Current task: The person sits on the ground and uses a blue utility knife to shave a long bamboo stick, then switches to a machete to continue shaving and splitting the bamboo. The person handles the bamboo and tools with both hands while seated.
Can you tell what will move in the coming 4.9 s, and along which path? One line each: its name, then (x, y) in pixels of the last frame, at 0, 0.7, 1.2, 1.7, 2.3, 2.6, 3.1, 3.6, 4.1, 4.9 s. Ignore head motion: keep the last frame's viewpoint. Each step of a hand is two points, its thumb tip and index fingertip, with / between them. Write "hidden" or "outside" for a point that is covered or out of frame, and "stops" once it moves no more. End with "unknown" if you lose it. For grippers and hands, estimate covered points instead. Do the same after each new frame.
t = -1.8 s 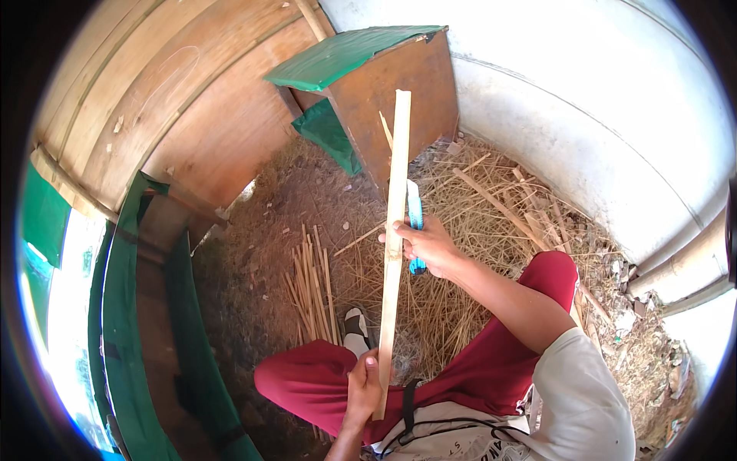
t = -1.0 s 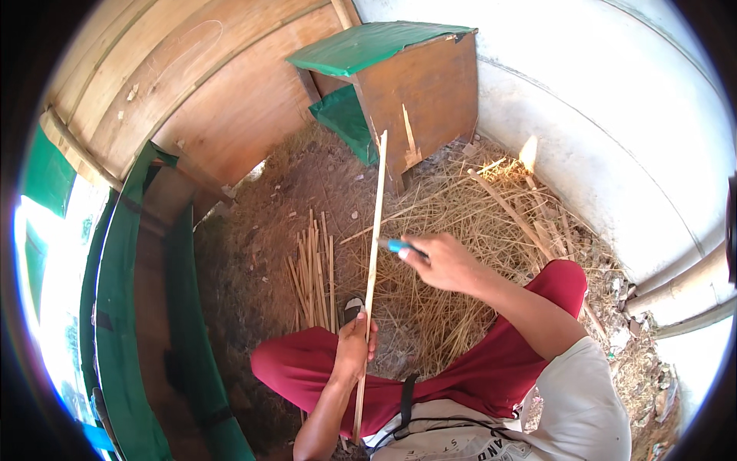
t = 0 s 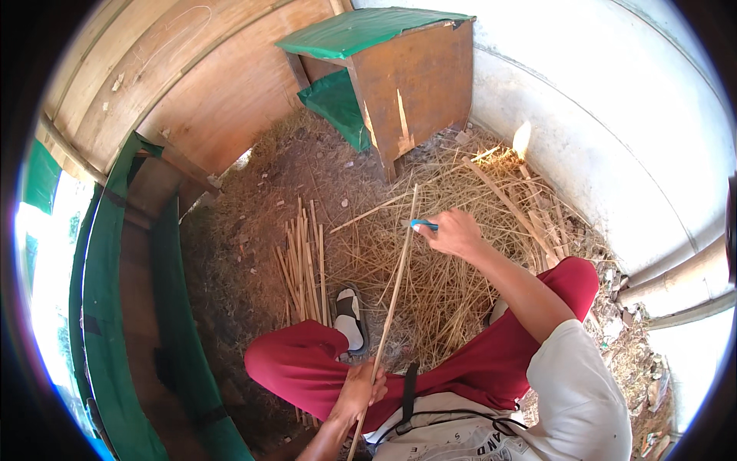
long flat bamboo stick: (389, 320) (365, 318) (388, 291) (399, 335) (372, 339) (382, 292) (391, 307) (397, 325) (400, 340) (374, 321)
blue utility knife: (424, 225) (425, 236) (408, 275) (441, 220) (435, 218) (410, 278) (413, 273) (427, 248) (476, 216) (438, 227)
left hand: (373, 357)/(380, 376) (356, 347)/(374, 358) (408, 335)/(391, 343) (393, 405)/(377, 404) (376, 413)/(361, 417) (393, 345)/(382, 348) (395, 352)/(388, 354) (396, 378)/(384, 380) (380, 424)/(365, 425) (381, 391)/(365, 386)
right hand: (419, 227)/(431, 230) (422, 237)/(441, 250) (404, 278)/(415, 274) (438, 222)/(457, 231) (428, 218)/(444, 236) (407, 284)/(416, 282) (410, 280)/(421, 276) (422, 251)/(436, 252) (470, 217)/(486, 222) (423, 231)/(442, 255)

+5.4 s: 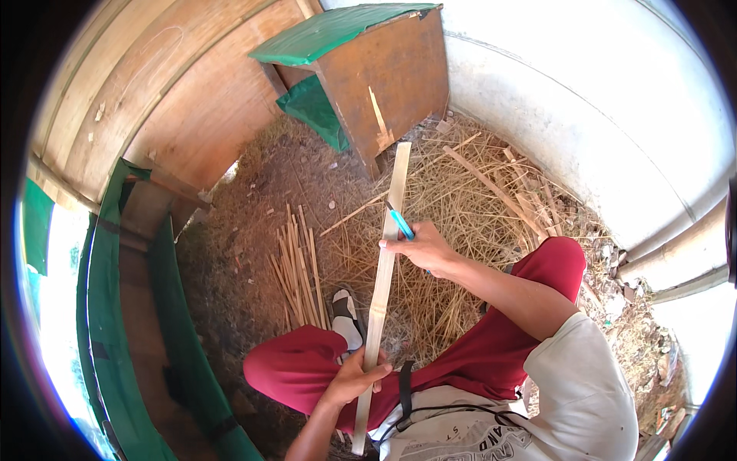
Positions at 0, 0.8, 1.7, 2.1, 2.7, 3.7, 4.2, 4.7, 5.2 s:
long flat bamboo stick: (380, 297) (354, 255) (340, 283) (354, 283) (358, 307) (376, 332) (365, 320) (365, 300) (384, 314)
blue utility knife: (407, 230) (408, 222) (382, 246) (373, 274) (372, 258) (424, 199) (389, 250) (381, 287) (398, 232)
left hand: (390, 365)/(384, 362) (356, 349)/(344, 347) (351, 332)/(361, 342) (380, 338)/(366, 343) (377, 359)/(367, 360) (380, 414)/(364, 416) (388, 385)/(366, 386) (387, 352)/(375, 357) (395, 374)/(387, 375)
right hand: (384, 245)/(391, 247) (386, 223)/(382, 227) (374, 256)/(383, 242) (375, 279)/(381, 271) (370, 264)/(378, 253) (420, 207)/(439, 213) (380, 252)/(388, 262) (378, 294)/(386, 285) (392, 236)/(405, 242)

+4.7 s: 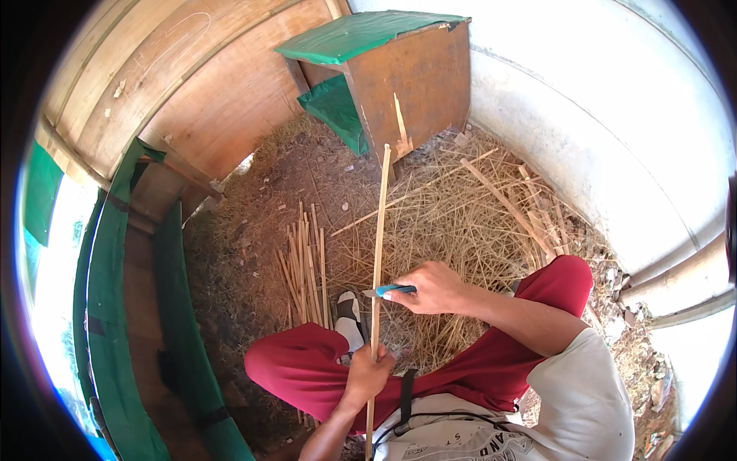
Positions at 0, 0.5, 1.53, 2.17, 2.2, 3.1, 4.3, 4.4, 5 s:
long flat bamboo stick: (375, 302) (392, 317) (377, 321) (370, 321) (357, 325) (387, 295) (378, 309) (375, 313) (392, 343)
blue utility knife: (393, 290) (414, 238) (394, 272) (468, 216) (472, 216) (422, 246) (399, 269) (396, 271) (435, 223)
left hand: (392, 355)/(380, 359) (398, 378)/(390, 379) (389, 371)/(380, 371) (366, 421)/(354, 426) (358, 423)/(348, 428) (393, 356)/(386, 360) (385, 355)/(375, 357) (382, 358)/(373, 360) (380, 419)/(367, 420)
right hand: (390, 297)/(398, 289) (408, 242)/(419, 249) (391, 275)/(400, 266) (463, 219)/(477, 225) (469, 218)/(483, 224) (414, 224)/(405, 246) (393, 274)/(405, 267) (391, 276)/(405, 267) (434, 224)/(455, 235)

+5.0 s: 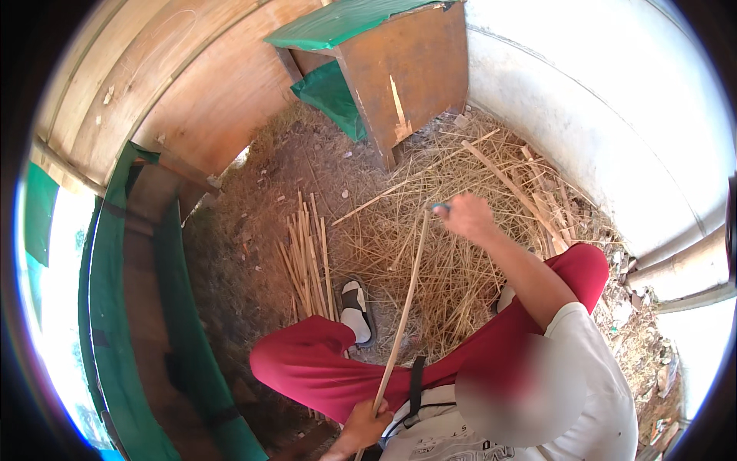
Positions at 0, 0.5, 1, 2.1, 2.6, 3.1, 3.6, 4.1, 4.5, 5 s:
long flat bamboo stick: (400, 334) (390, 314) (399, 289) (385, 298) (392, 320) (390, 340) (383, 326) (385, 293) (384, 283) (408, 310)
blue utility knife: (440, 207) (426, 213) (428, 239) (409, 258) (428, 222) (441, 217) (422, 209) (413, 224) (404, 271) (443, 203)
left hand: (390, 412)/(377, 415) (399, 383)/(380, 385) (413, 344)/(389, 344) (395, 336)/(385, 333) (394, 376)/(384, 375) (382, 401)/(374, 404) (379, 395)/(376, 392) (395, 348)/(386, 354) (404, 324)/(389, 333) (402, 368)/(395, 368)
right hand: (439, 209)/(460, 220) (422, 217)/(437, 230) (425, 246)/(441, 246) (407, 262)/(418, 255) (426, 227)/(436, 228) (440, 220)/(458, 222) (420, 206)/(431, 227) (410, 227)/(416, 239) (400, 278)/(408, 270) (438, 208)/(450, 216)

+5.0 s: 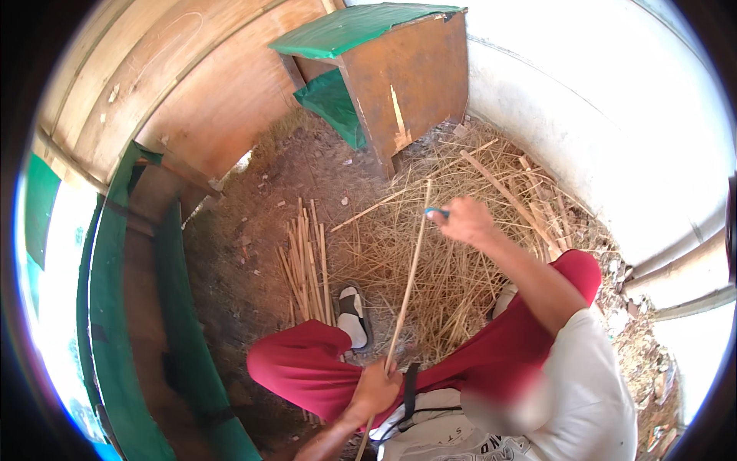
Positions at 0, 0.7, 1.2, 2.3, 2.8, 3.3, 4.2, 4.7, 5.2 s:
long flat bamboo stick: (402, 317) (380, 308) (391, 327) (397, 302) (395, 286) (375, 293) (381, 312) (391, 338) (364, 340)
blue utility knife: (436, 213) (400, 270) (420, 232) (437, 184) (433, 227) (407, 253) (400, 252) (430, 218) (493, 223)
left hand: (396, 373)/(389, 373) (385, 351)/(381, 351) (390, 392)/(383, 391) (404, 371)/(411, 373) (410, 346)/(404, 348) (398, 338)/(379, 354) (400, 367)/(378, 363) (394, 410)/(373, 406) (379, 407)/(357, 407)
right hand: (432, 217)/(443, 226) (398, 276)/(409, 270) (415, 235)/(425, 238) (434, 186)/(437, 192) (425, 204)/(418, 227) (398, 258)/(409, 263) (398, 257)/(409, 252) (426, 220)/(440, 225) (459, 234)/(473, 233)

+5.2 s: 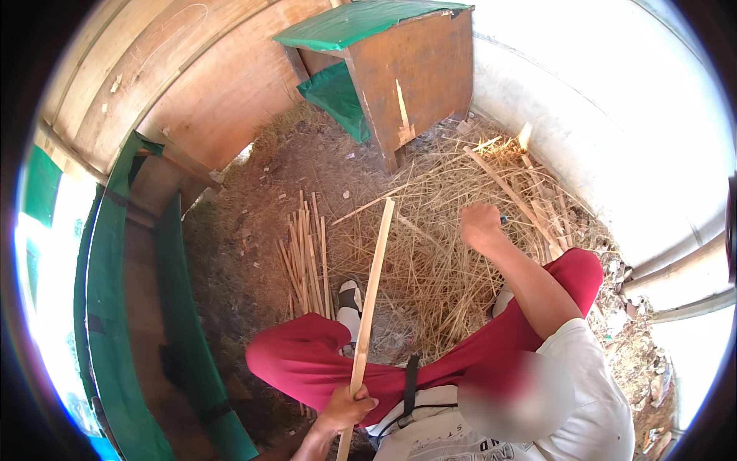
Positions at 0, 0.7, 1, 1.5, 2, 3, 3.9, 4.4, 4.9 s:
long flat bamboo stick: (365, 332) (377, 289) (376, 295) (376, 300) (375, 305) (374, 306) (398, 324) (369, 327) (383, 303)
blue utility knife: (497, 219) (398, 280) (396, 277) (393, 272) (418, 216) (398, 248) (450, 204) (458, 250) (424, 221)
left hand: (379, 401)/(357, 401) (384, 339)/(378, 346) (385, 337)/(381, 337) (385, 337)/(381, 336) (376, 363)/(372, 365) (377, 352)/(371, 353) (387, 384)/(383, 383) (367, 398)/(353, 403) (397, 359)/(372, 358)
right hand: (463, 228)/(477, 227) (394, 286)/(401, 281) (392, 283)/(403, 275) (390, 279)/(401, 270) (413, 218)/(423, 233) (396, 253)/(406, 248) (447, 205)/(456, 212) (455, 254)/(475, 251) (419, 224)/(433, 235)

